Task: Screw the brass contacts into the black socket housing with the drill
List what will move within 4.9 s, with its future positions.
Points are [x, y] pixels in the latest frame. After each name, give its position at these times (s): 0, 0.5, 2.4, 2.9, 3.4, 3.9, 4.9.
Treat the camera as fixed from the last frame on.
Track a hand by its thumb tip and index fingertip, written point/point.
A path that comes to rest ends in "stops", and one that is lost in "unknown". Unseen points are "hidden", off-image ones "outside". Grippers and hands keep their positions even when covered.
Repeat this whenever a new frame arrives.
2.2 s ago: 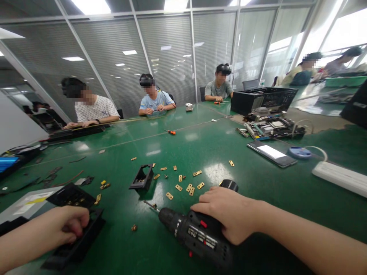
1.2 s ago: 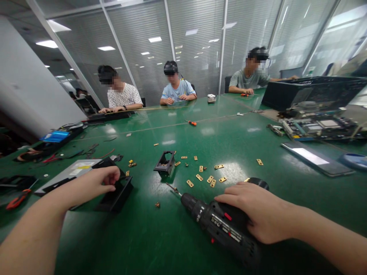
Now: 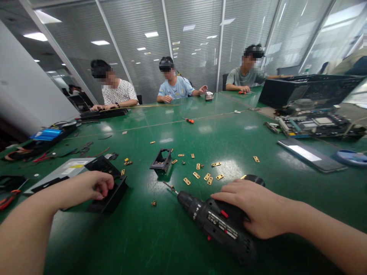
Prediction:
black cordless drill: [218, 225] [218, 224] [219, 225] [219, 224] [219, 223] [218, 223] [223, 213]
long black plastic housing: [111, 196] [110, 196] [106, 197] [107, 197] [106, 199] [104, 201] hidden
left hand: [101, 196]/[110, 192] [103, 194]/[113, 189] [101, 208]/[90, 195] [95, 199]/[104, 197] [97, 199]/[104, 201] [96, 201]/[100, 202] unknown
right hand: [242, 221]/[213, 204] [243, 221]/[214, 205] [242, 223]/[216, 209] [242, 223]/[218, 209] [242, 223]/[219, 209] [242, 222]/[214, 206] [247, 214]/[224, 200]

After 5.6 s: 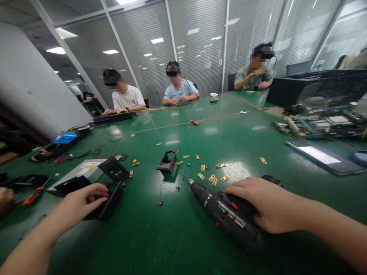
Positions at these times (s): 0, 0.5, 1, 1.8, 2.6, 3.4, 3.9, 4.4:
black cordless drill: [228, 213] [229, 214] [228, 213] [228, 213] [227, 213] [297, 183] [269, 194] [239, 205]
square black socket housing: [168, 163] [168, 163] [168, 163] [168, 163] [171, 158] [159, 154] [164, 156] [168, 156]
long black plastic housing: [109, 202] [108, 204] [108, 204] [101, 210] [96, 209] stops
left hand: [109, 197]/[108, 193] [109, 203]/[112, 195] [109, 201]/[113, 193] [100, 204]/[108, 196] [179, 161]/[169, 159] [151, 149]/[158, 149] [160, 151]/[168, 150] [163, 150]/[172, 151]
right hand: [255, 214]/[225, 199] [254, 214]/[224, 198] [252, 215]/[225, 199] [254, 215]/[229, 202] [252, 217]/[233, 203] [250, 195]/[235, 179] unknown

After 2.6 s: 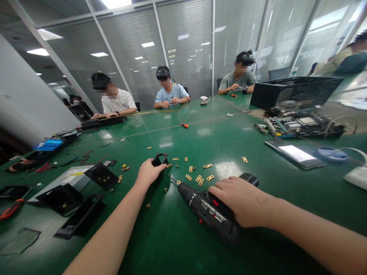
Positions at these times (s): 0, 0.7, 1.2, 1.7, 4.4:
black cordless drill: [210, 211] [264, 179] [241, 190] [216, 201] [195, 227]
square black socket housing: [160, 162] [148, 158] [152, 160] [156, 160] hidden
left hand: [168, 164]/[158, 162] [139, 153]/[147, 153] [149, 155]/[157, 154] [151, 154]/[161, 154] unknown
right hand: [231, 212]/[216, 200] [229, 192]/[216, 178] unknown

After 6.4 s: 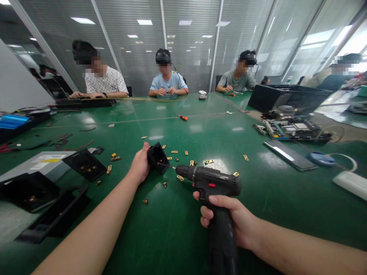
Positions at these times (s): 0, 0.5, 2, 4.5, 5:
left hand: [147, 142]/[157, 149] [145, 143]/[152, 149] [150, 148]/[151, 152] [150, 147]/[150, 149] unknown
right hand: [209, 198]/[195, 196] [212, 191]/[205, 201] [209, 200]/[201, 205] [209, 198]/[196, 198] [211, 201]/[198, 196]

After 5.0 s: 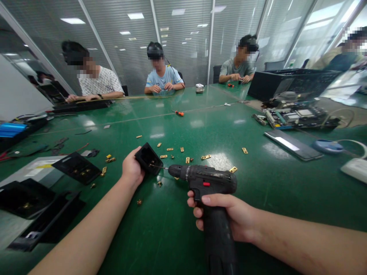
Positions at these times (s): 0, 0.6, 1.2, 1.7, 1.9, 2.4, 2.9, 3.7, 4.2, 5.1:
right hand: [203, 202]/[190, 196] [200, 206]/[192, 200] [200, 206]/[192, 199] [207, 194]/[187, 196] [207, 198]/[188, 194] [204, 204]/[193, 200] [204, 207]/[194, 200] stops

